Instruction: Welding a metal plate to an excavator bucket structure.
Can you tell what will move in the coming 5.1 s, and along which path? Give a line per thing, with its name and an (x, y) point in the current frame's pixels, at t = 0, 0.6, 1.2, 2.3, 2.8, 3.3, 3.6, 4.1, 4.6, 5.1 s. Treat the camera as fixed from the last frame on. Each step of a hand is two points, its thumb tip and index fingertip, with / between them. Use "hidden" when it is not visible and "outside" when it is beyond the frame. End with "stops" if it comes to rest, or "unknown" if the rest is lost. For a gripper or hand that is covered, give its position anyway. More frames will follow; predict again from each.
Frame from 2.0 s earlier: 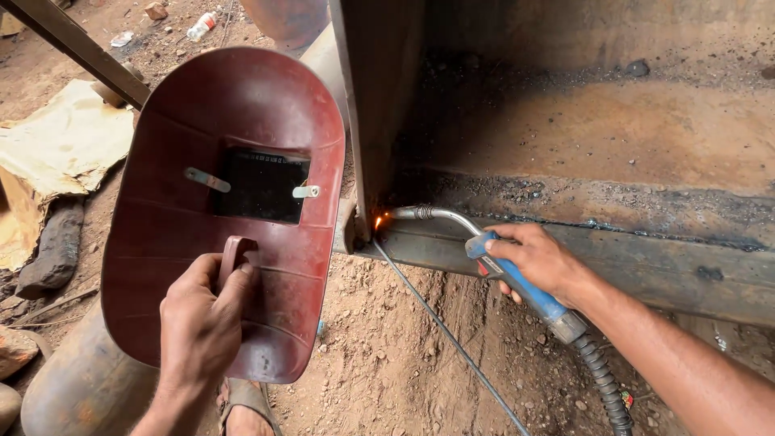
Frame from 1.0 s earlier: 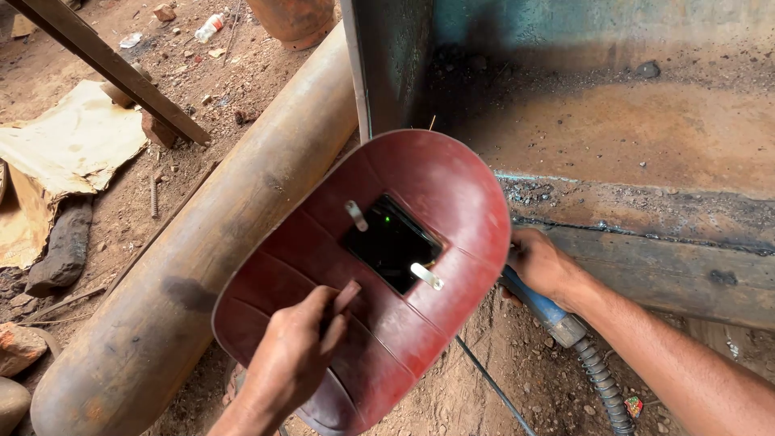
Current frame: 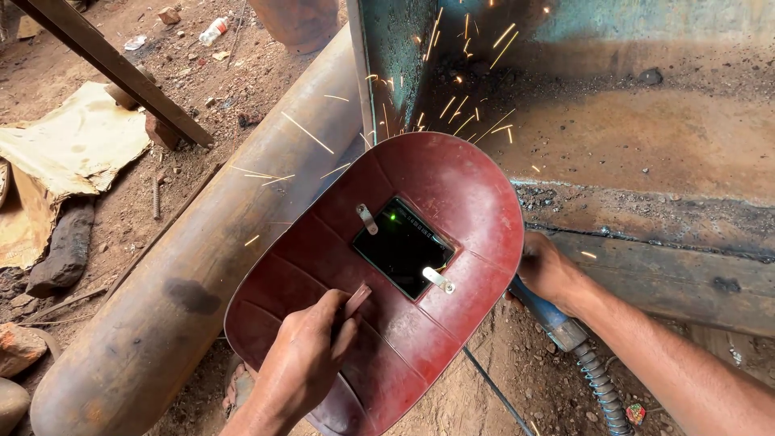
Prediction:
red handheld welding shield: (375, 279) (376, 279) (367, 273) (372, 270) (381, 274) (385, 274) (344, 241) (272, 217) (369, 266) (375, 270)
blue-handled MIG welding torch: (529, 296) (529, 295) (521, 289) (525, 292) (530, 297) (533, 299) (519, 276) (520, 277) (520, 285) (524, 288)
left hand: (357, 321)/(347, 311) (358, 322)/(350, 310) (351, 315)/(343, 308) (354, 311)/(340, 303) (363, 318)/(348, 310) (366, 319)/(352, 310) (340, 286)/(334, 278) (286, 270)/(280, 272) (346, 308)/(337, 302) (359, 312)/(346, 303)
right hand: (498, 258)/(489, 270) (497, 258)/(489, 269) (492, 254)/(483, 256) (491, 251)/(484, 249) (491, 251)/(484, 243) (491, 253)/(484, 243) (499, 244)/(492, 243) (494, 244)/(483, 248) (496, 243)/(485, 260) (495, 241)/(489, 266)

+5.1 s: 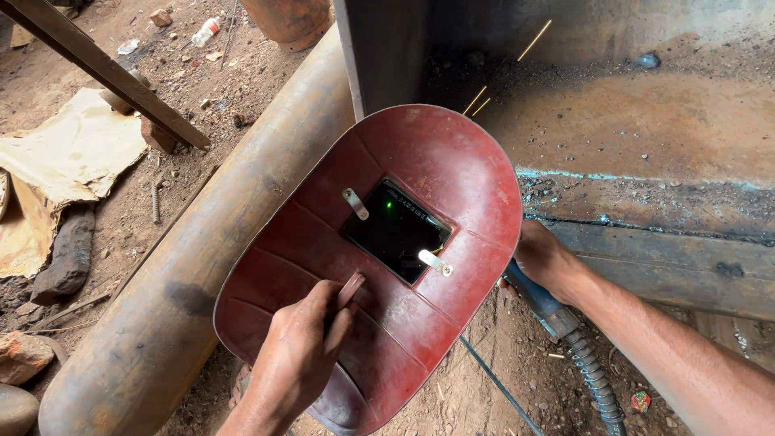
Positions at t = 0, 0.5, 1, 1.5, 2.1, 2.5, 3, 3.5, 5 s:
red handheld welding shield: (369, 266) (367, 267) (252, 210) (340, 251) (369, 272) (347, 255) (276, 226) (370, 270) (231, 215)
left hand: (354, 309)/(341, 301) (352, 309)/(340, 302) (274, 264)/(272, 266) (326, 292)/(321, 278) (356, 311)/(344, 303) (343, 302)/(332, 297) (287, 273)/(282, 275) (357, 311)/(346, 304) (260, 266)/(265, 269)
right hand: (491, 233)/(485, 259) (493, 232)/(488, 261) (494, 237)/(482, 236) (491, 241)/(479, 246) (493, 239)/(485, 259) (495, 241)/(482, 244) (491, 240)/(479, 241) (498, 236)/(487, 256) (495, 237)/(482, 240)

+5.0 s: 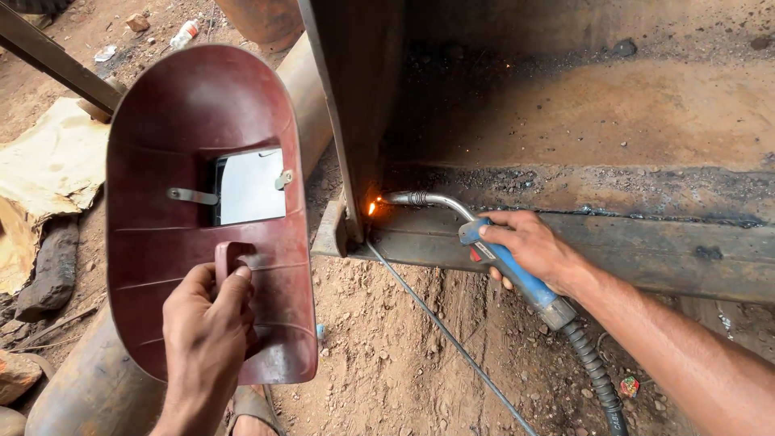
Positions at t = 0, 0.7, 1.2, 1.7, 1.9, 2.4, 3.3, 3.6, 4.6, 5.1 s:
red handheld welding shield: (211, 218) (327, 254) (361, 270) (353, 268) (352, 267) (335, 255) (241, 218) (246, 221) (359, 271) (338, 256)
blue-handled MIG welding torch: (509, 264) (505, 268) (514, 279) (509, 276) (509, 276) (510, 275) (510, 270) (507, 270) (513, 281) (512, 278)
left hand: (242, 269)/(248, 272) (320, 289)/(306, 293) (346, 315)/(333, 302) (340, 312)/(326, 306) (338, 311)/(327, 301) (330, 299)/(316, 299) (264, 273)/(258, 275) (266, 273)/(262, 275) (344, 315)/(330, 305) (329, 303)/(317, 296)
right hand: (481, 232)/(469, 236) (479, 235)/(466, 238) (481, 233)/(472, 250) (483, 233)/(475, 256) (480, 233)/(474, 255) (480, 240)/(469, 245) (479, 239)/(466, 242) (478, 240)/(464, 242) (484, 239)/(474, 255) (481, 241)/(469, 251)

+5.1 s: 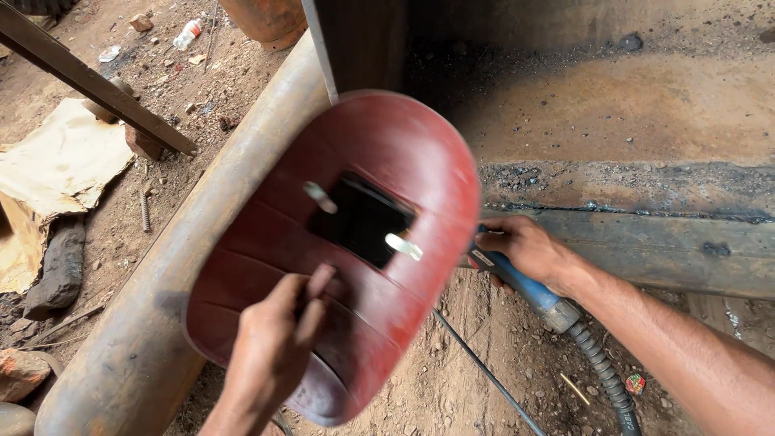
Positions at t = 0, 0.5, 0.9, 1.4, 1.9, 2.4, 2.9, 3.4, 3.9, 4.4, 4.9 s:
red handheld welding shield: (335, 254) (232, 218) (293, 241) (360, 265) (355, 265) (283, 226) (260, 225) (352, 270) (349, 271) (301, 241) (246, 222)
left hand: (327, 301)/(316, 295) (255, 271)/(257, 278) (297, 283)/(287, 285) (342, 310)/(333, 296) (340, 309)/(328, 298) (295, 277)/(288, 275) (272, 275)/(267, 277) (340, 312)/(328, 300) (337, 312)/(324, 305) (308, 289)/(296, 291) (265, 273)/(264, 279)

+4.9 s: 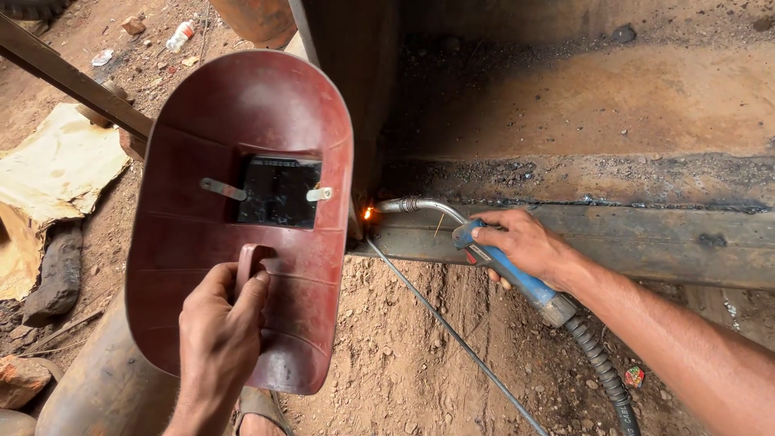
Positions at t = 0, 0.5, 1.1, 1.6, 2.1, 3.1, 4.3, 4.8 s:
red handheld welding shield: (241, 220) (354, 266) (358, 270) (353, 269) (185, 212) (245, 237) (335, 273) (269, 234)
blue-handled MIG welding torch: (505, 265) (510, 270) (512, 274) (510, 273) (514, 268) (492, 270) (493, 280) (501, 270)
left hand: (260, 272)/(260, 278) (337, 305)/(322, 304) (342, 313)/(328, 304) (338, 313)/(328, 301) (214, 249)/(233, 264) (256, 259)/(274, 279) (332, 292)/(317, 316) (278, 264)/(286, 291)
right hand: (475, 233)/(462, 231) (487, 236)/(469, 241) (482, 236)/(475, 256) (478, 237)/(470, 254) (474, 241)/(461, 239) (457, 240)/(447, 231) (481, 247)/(466, 241) (465, 240)/(456, 231)

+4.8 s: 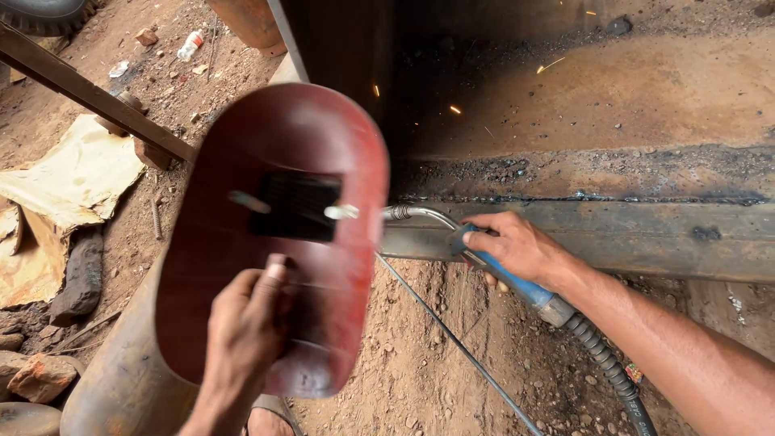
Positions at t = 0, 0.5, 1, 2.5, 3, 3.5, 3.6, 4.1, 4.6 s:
red handheld welding shield: (272, 240) (280, 250) (339, 272) (340, 275) (346, 281) stops
left hand: (281, 268)/(290, 294) (279, 268)/(292, 294) (333, 291)/(327, 313) (328, 290)/(314, 314) (340, 298)/(320, 330) stops
right hand: (465, 240)/(457, 230) (464, 243)/(455, 235) (467, 248)/(462, 237) (482, 247)/(464, 246) (489, 246)/(464, 247) (488, 252)/(461, 256) (492, 254)/(463, 257) (495, 256)/(463, 260) (486, 253)/(462, 260)

